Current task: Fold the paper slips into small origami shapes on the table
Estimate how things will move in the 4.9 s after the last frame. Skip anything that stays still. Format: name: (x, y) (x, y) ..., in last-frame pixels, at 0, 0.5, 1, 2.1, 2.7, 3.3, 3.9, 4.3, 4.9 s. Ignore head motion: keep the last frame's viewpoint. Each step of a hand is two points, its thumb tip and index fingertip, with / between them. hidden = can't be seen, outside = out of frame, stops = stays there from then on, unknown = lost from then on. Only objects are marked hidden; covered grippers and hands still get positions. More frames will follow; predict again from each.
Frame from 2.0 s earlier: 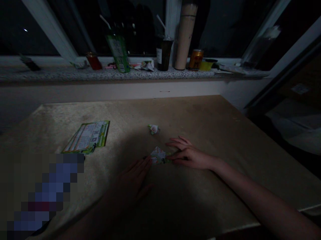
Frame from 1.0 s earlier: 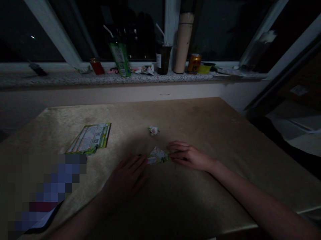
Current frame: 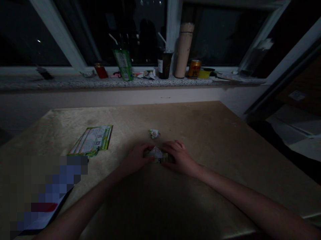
left hand: (152, 158)/(154, 148) (150, 155)/(157, 153) (162, 177)/(165, 158) (159, 184)/(164, 161) (160, 186)/(165, 163) stops
right hand: (163, 164)/(161, 150) (169, 154)/(167, 154) (169, 157)/(167, 158) (167, 160)/(168, 159) (166, 156)/(167, 157) (167, 156)/(167, 156) (165, 158)/(167, 152) (166, 158)/(167, 153) (168, 153)/(160, 148)

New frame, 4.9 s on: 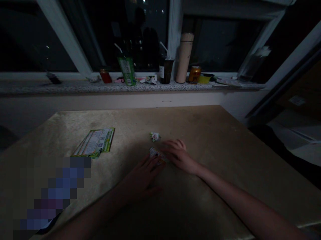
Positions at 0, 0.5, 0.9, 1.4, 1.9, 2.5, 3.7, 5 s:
left hand: (162, 189)/(165, 165) (154, 182)/(163, 166) (150, 182)/(157, 164) (159, 181)/(162, 160) (160, 186)/(163, 160) (166, 188)/(167, 162) (167, 190)/(168, 162) (153, 169)/(158, 158)
right hand: (168, 156)/(161, 151) (169, 160)/(159, 154) (167, 168)/(161, 157) (166, 171)/(160, 163) (172, 160)/(165, 157) (167, 161)/(164, 157) (172, 160)/(165, 155) (168, 164)/(165, 159)

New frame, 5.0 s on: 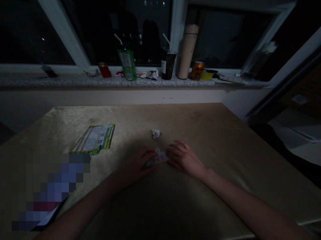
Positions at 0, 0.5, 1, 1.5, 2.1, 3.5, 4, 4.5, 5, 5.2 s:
left hand: (154, 166)/(159, 156) (153, 162)/(156, 159) (156, 163)/(157, 156) (155, 155)/(155, 155) (155, 153)/(157, 151) (166, 188)/(161, 161) (164, 183)/(157, 159) (164, 181)/(156, 159) (164, 181)/(153, 161) (164, 181)/(153, 160)
right hand: (169, 162)/(166, 156) (168, 165)/(166, 158) (167, 158)/(169, 159) (167, 152)/(169, 154) (167, 156)/(163, 153) (165, 165)/(159, 159) (170, 162)/(163, 159) (176, 161)/(169, 160) stops

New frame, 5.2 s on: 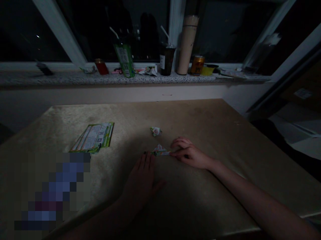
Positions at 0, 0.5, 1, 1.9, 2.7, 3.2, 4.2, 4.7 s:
left hand: (164, 179)/(153, 158) (164, 175)/(155, 158) (156, 158)/(156, 149) (153, 158)/(164, 157) (161, 172)/(166, 157) (164, 180)/(169, 159) stops
right hand: (177, 159)/(170, 158) (175, 159)/(170, 158) (168, 153)/(168, 152) (169, 159)/(168, 156) (171, 159)/(170, 160) (168, 154)/(168, 156) (169, 156)/(172, 152) (170, 152)/(169, 150)

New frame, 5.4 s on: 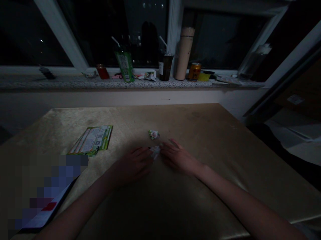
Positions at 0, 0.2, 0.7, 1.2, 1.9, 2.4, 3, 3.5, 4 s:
left hand: (149, 170)/(154, 161) (147, 166)/(150, 158) (159, 177)/(158, 157) (162, 181)/(160, 157) (162, 181)/(161, 157) (163, 181)/(161, 157) (163, 183)/(161, 157) stops
right hand: (165, 161)/(159, 153) (166, 165)/(160, 157) (165, 166)/(159, 162) (168, 158)/(165, 152) (167, 162)/(161, 156) (166, 166)/(160, 159) (165, 169)/(160, 161) (169, 159)/(165, 154) (164, 165)/(161, 157)

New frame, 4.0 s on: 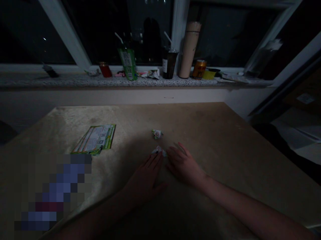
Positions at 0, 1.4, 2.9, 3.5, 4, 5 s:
partly folded white and green paper slip: (159, 151) (158, 152) (161, 154) stops
left hand: (167, 185)/(166, 156) (155, 158)/(154, 148) (166, 163)/(166, 153) (160, 158)/(162, 151) (155, 156)/(160, 151) (160, 157)/(156, 149)
right hand: (167, 165)/(164, 156) (168, 159)/(163, 155) (162, 159)/(161, 152) (165, 156)/(158, 152) (167, 156)/(159, 152) (159, 169)/(161, 168)

